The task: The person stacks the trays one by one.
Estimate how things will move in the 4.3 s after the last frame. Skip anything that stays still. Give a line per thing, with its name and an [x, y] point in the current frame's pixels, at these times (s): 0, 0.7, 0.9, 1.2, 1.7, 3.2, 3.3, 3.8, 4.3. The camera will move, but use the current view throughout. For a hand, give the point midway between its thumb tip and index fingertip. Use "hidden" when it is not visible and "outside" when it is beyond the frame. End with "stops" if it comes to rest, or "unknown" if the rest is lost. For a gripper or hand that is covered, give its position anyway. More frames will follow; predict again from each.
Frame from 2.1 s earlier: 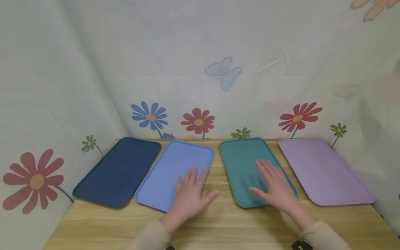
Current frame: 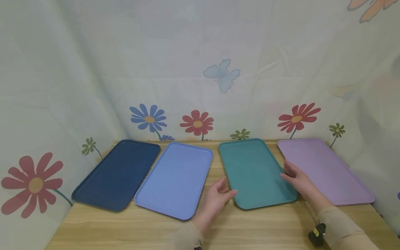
teal green tray: [254, 172] [254, 172] [253, 173] [252, 174] [249, 176] [247, 178] stops
left hand: [226, 182] [226, 184] [224, 184] [220, 186] [216, 189] [213, 191] stops
right hand: [276, 167] [275, 170] [275, 171] [274, 175] [272, 177] [269, 180] stops

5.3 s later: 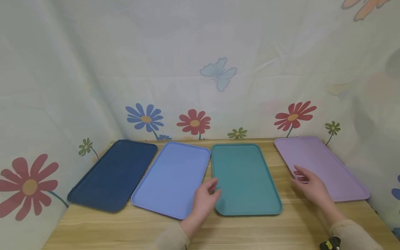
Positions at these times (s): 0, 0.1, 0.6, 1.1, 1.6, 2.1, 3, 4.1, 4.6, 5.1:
lilac tray: [317, 167] [317, 167] [317, 167] [317, 167] [317, 169] [316, 173] [313, 177] stops
left hand: [215, 183] [216, 183] [219, 184] [229, 185] [241, 188] [256, 191] [275, 199] [286, 204] [290, 205] [290, 205]
right hand: [286, 172] [288, 173] [289, 175] [289, 177] [289, 180] [287, 183] [283, 189] [291, 182] [309, 176] [323, 173]

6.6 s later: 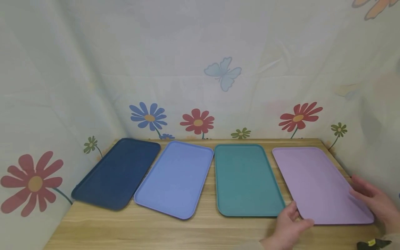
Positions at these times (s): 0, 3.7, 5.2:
lilac tray: [318, 183] [320, 189] [298, 178]
left hand: [298, 210] [294, 203] [262, 189]

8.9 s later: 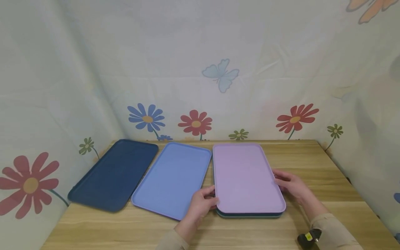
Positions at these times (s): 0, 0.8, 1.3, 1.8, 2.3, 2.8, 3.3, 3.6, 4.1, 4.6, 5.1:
left hand: [214, 191] [213, 191] [213, 192] [212, 192] [211, 190] [207, 184] [196, 176] [188, 171] [178, 165] [168, 163] [157, 160]
right hand: [267, 175] [266, 176] [266, 176] [266, 177] [267, 175] [260, 169] [241, 171] [231, 172] [215, 175] [205, 177] [198, 184]

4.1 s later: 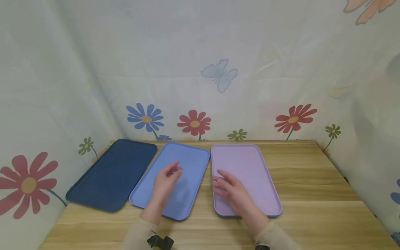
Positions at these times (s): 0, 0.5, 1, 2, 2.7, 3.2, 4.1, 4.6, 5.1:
left hand: [177, 165] [167, 162] [156, 160] [152, 162] [153, 167] [153, 170] [146, 171] [146, 168] [145, 166]
right hand: [214, 175] [203, 177] [197, 184] [188, 191] [183, 202] [183, 203] [185, 205] [188, 196] [193, 190]

